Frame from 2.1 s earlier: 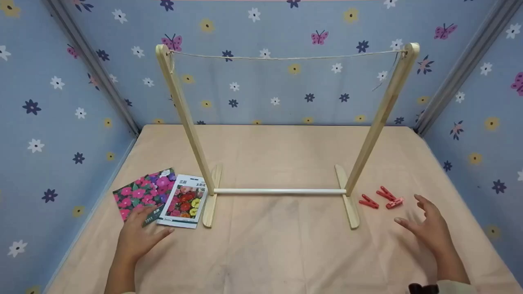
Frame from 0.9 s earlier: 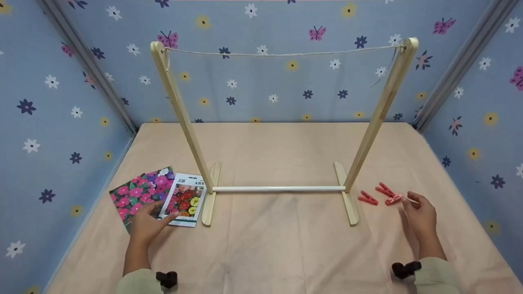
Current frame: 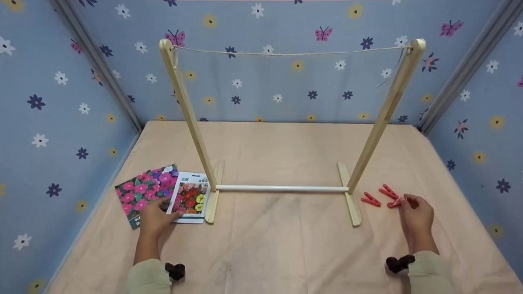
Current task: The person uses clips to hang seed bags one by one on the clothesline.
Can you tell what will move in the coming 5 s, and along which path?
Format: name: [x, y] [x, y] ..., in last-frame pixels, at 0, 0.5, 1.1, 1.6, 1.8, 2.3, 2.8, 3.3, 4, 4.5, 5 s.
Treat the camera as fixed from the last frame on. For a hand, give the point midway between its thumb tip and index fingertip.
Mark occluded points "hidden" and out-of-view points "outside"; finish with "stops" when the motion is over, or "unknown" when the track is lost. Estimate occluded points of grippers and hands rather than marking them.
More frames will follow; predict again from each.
white seed packet with red and yellow flowers: [190, 198] [189, 198] [189, 195] [186, 194] [185, 194] [177, 194] [172, 196] [182, 194] [197, 186] [202, 175] [211, 160]
red clothespin: [395, 203] [395, 205] [396, 206] [392, 208] [391, 208] [390, 208] [386, 200] [383, 196] [378, 181] [357, 177] [336, 164]
left hand: [171, 201] [170, 202] [167, 202] [166, 201] [163, 201] [153, 200] [151, 203] [162, 203] [175, 192] [178, 181] [186, 167]
right hand: [397, 192] [396, 195] [397, 197] [393, 201] [392, 201] [389, 201] [388, 194] [384, 190] [380, 178] [359, 173] [339, 160]

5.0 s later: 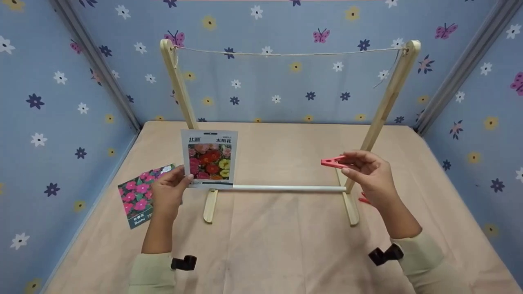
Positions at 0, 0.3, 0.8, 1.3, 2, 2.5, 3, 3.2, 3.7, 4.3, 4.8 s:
white seed packet with red and yellow flowers: [210, 159] [218, 149] [221, 131] [224, 119] [228, 105] [229, 101] [220, 101] stops
red clothespin: [333, 163] [325, 149] [320, 127] [306, 105] [278, 71] [255, 40] [247, 42] [238, 46] [230, 48] [225, 55] [226, 56]
left hand: [185, 166] [193, 157] [197, 141] [199, 130] [203, 118] [201, 116] [191, 115] stops
right hand: [336, 159] [328, 146] [323, 124] [308, 101] [281, 66] [260, 33] [250, 33] [242, 36] [235, 37] [228, 42] [227, 46]

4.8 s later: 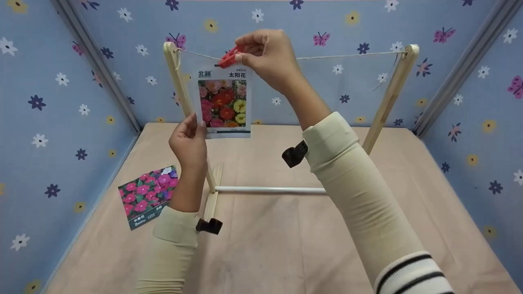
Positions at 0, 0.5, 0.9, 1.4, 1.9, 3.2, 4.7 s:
left hand: [194, 114] [193, 114] [194, 114] [197, 115] [199, 119] [194, 145] [175, 183]
right hand: [230, 48] [231, 45] [237, 47] [250, 69] [265, 96] [311, 139] [365, 172]

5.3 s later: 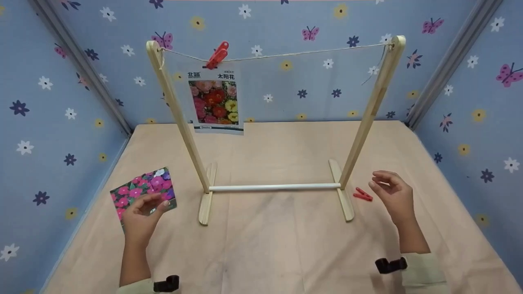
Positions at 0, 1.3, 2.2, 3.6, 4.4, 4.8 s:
green seed packet with pink flowers: [135, 198] [139, 201] [138, 201] [155, 200] stops
red clothespin: [380, 188] [380, 188] [378, 185] [375, 192] [372, 196] [374, 198]
left hand: [158, 193] [129, 203] [120, 210] [139, 211] [142, 210] [144, 210]
right hand: [365, 174] [377, 178] [369, 181] [376, 183] [373, 190] [370, 192]

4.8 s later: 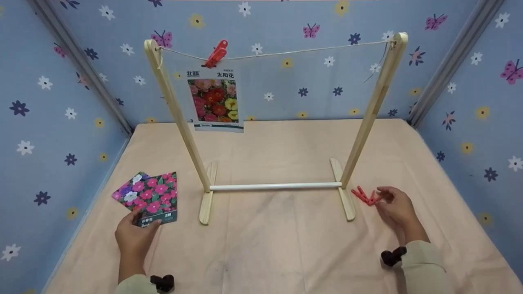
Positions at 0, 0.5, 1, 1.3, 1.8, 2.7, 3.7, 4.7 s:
green seed packet with pink flowers: [155, 199] [156, 199] [154, 197] [154, 196] [150, 194] [148, 192] [162, 188] [201, 181]
red clothespin: [375, 198] [375, 200] [377, 200] [381, 199] [385, 195] [386, 193] [382, 183] [368, 169]
left hand: [145, 209] [141, 210] [139, 210] [138, 211] [137, 213] [137, 211] [152, 206] [184, 198]
right hand: [371, 191] [371, 194] [374, 195] [377, 195] [381, 192] [384, 188] [382, 179] [369, 166]

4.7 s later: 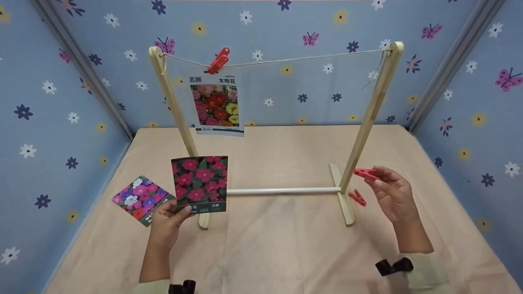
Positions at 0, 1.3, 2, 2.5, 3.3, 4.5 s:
green seed packet with pink flowers: [201, 185] [242, 159] [260, 143] [268, 130] [273, 117] [279, 111]
red clothespin: [366, 174] [339, 145] [327, 110] [318, 80] [302, 51] [292, 64]
left hand: [184, 201] [220, 177] [236, 162] [245, 151] [253, 140] [257, 132]
right hand: [367, 170] [343, 141] [332, 106] [324, 75] [307, 43] [295, 52]

